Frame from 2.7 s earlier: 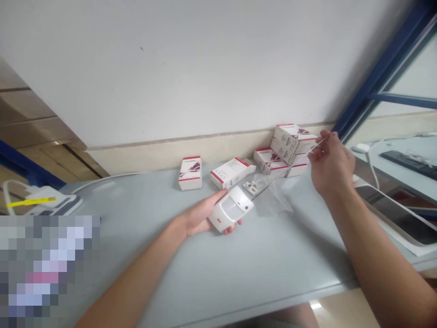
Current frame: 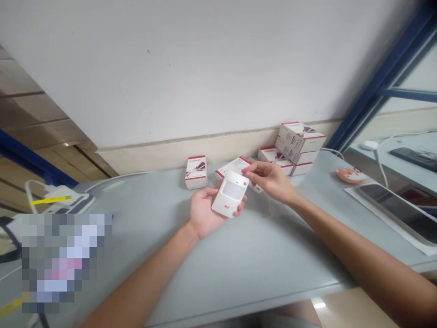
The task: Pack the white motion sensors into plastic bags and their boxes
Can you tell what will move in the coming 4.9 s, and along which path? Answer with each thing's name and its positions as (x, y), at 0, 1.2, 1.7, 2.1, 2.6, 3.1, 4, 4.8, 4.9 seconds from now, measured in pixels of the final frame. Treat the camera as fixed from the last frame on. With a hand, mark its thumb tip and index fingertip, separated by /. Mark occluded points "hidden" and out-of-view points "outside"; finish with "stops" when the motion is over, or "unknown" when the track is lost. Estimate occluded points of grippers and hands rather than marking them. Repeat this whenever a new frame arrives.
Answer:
white motion sensor: (230, 194) (224, 187) (232, 195) (234, 197) (225, 191) (229, 191) stops
clear plastic bag: (279, 206) (275, 192) (285, 211) (288, 210) (259, 166) (259, 163) (249, 168) (243, 167) (238, 161)
left hand: (220, 189)/(238, 183) (217, 181)/(230, 177) (227, 188)/(236, 180) (230, 189)/(239, 183) (220, 182)/(231, 180) (222, 184)/(233, 182) (224, 183)/(228, 170) (224, 181)/(225, 173) (223, 180)/(222, 175)
right hand: (243, 172)/(246, 177) (260, 164)/(256, 166) (275, 180)/(275, 176) (287, 180)/(302, 177) (275, 149)/(274, 159) (270, 150)/(271, 154) (262, 159)/(260, 154) (264, 152)/(263, 143) (261, 153)/(257, 149)

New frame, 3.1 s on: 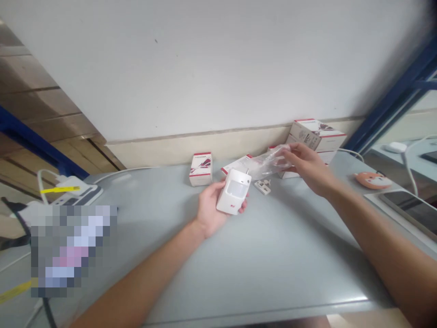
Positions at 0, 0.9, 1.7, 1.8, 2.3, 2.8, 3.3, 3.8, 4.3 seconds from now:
white motion sensor: (234, 191) (234, 192) (234, 192) (234, 189) (244, 187) (249, 188) (248, 185) (248, 192) (217, 173)
clear plastic bag: (268, 163) (256, 168) (250, 166) (244, 160) (246, 163) (252, 177) (250, 181) (248, 190) (219, 174)
left hand: (227, 183)/(239, 182) (229, 182)/(234, 169) (229, 181)/(230, 172) (228, 180)/(227, 174) (239, 182)/(235, 179) (243, 190)/(243, 176) (245, 194)/(245, 174) (255, 213)/(251, 193) (219, 166)/(222, 158)
right hand: (280, 150)/(281, 154) (271, 158)/(269, 153) (274, 151)/(273, 141) (271, 152)/(266, 148) (253, 182)/(252, 180) (257, 201)/(254, 193) (253, 201)/(259, 196) (254, 208)/(253, 204) (249, 186)/(256, 195)

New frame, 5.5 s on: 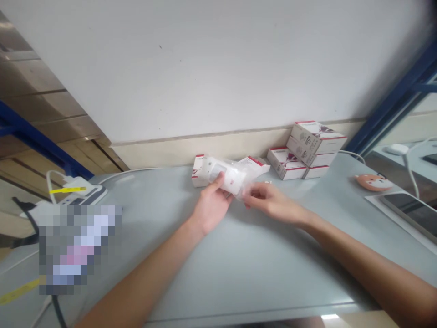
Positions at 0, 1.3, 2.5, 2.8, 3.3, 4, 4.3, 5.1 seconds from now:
white motion sensor: (224, 176) (232, 174) (230, 173) (232, 174) (228, 178) (233, 189) (244, 174) (269, 149)
clear plastic bag: (225, 177) (233, 174) (230, 173) (231, 175) (229, 178) (233, 186) (245, 170) (270, 146)
white and red product box: (252, 169) (252, 169) (252, 169) (252, 169) (252, 169) (252, 169) (252, 169) (232, 184)
left hand: (225, 171)/(230, 165) (239, 187)/(221, 162) (228, 172)/(218, 157) (235, 187)/(233, 168) (220, 165)/(228, 167) (235, 177)/(222, 187) (218, 172)/(230, 173) (230, 195)/(233, 179)
right hand: (242, 197)/(249, 207) (255, 182)/(253, 174) (256, 179)/(260, 164) (258, 178)/(262, 161) (256, 190)/(247, 187) (236, 212)/(230, 181) (245, 195)/(244, 169) (262, 168)/(270, 149)

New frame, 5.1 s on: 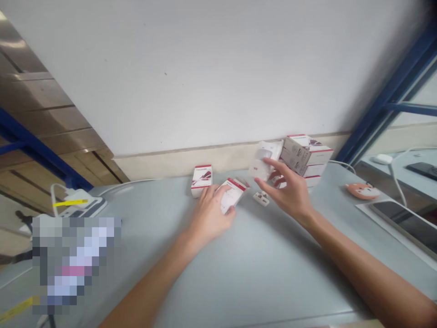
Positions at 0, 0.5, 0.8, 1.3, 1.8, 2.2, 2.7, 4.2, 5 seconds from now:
white motion sensor: (264, 161) (263, 161) (262, 164) (254, 166) (255, 167) (246, 174) (234, 178) hidden hidden
clear plastic bag: (265, 159) (265, 158) (263, 161) (257, 163) (257, 165) (248, 173) (234, 177) hidden hidden
white and red product box: (230, 194) (239, 192) (237, 194) (232, 190) (232, 192) (231, 192) (230, 190) (227, 198) (226, 197)
small packet of mounting hardware: (262, 198) (262, 198) (262, 198) (262, 198) (262, 198) (262, 198) (262, 198) (221, 182) (226, 181)
left hand: (229, 205)/(231, 190) (235, 207)/(245, 193) (234, 207)/(243, 192) (230, 205)/(235, 186) (232, 206)/(237, 186) (231, 205)/(234, 186) (235, 203)/(225, 177) (231, 200)/(221, 181) (232, 201)/(226, 181)
right hand: (258, 179)/(264, 161) (259, 183)/(266, 165) (257, 187)/(265, 170) (259, 188)/(252, 180) (261, 179)/(270, 153) (255, 189)/(247, 187) (258, 189)/(256, 186) (229, 175)/(224, 174) (231, 147)/(232, 162)

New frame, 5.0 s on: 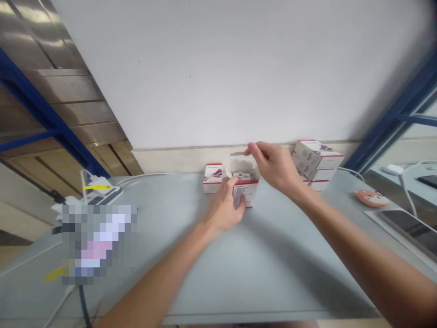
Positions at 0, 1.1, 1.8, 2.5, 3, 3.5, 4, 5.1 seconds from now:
left hand: (243, 197)/(238, 178) (242, 198)/(246, 176) (243, 200)/(246, 178) (244, 199)/(247, 178) (244, 199)/(247, 178) (245, 201)/(248, 179) (246, 198)/(230, 167) (243, 197)/(242, 173)
right hand: (249, 145)/(247, 160) (254, 177)/(250, 177) (256, 179)/(248, 175) (258, 181)/(254, 179) (257, 175)/(260, 173) (259, 174)/(263, 180) (255, 173)/(257, 163) (256, 178)/(258, 175)

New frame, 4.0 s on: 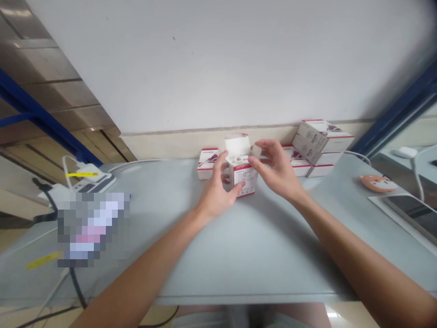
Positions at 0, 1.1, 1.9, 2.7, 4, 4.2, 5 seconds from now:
white and red product box: (243, 177) (243, 175) (233, 168) (181, 156) (189, 166) (192, 163) (193, 163)
white and red product box: (295, 162) (295, 162) (295, 162) (295, 162) (276, 157) (275, 156) (247, 174)
left hand: (241, 184)/(224, 152) (238, 183)/(236, 158) (228, 169)/(215, 154) (172, 153)/(174, 151) (180, 160)/(182, 155) (204, 175)/(198, 156) (247, 191)/(233, 156)
right hand: (251, 158)/(253, 147) (252, 163)/(253, 160) (238, 180)/(243, 150) (266, 162)/(257, 159) (273, 168)/(271, 156) (274, 167)/(276, 156) (251, 160)/(244, 159)

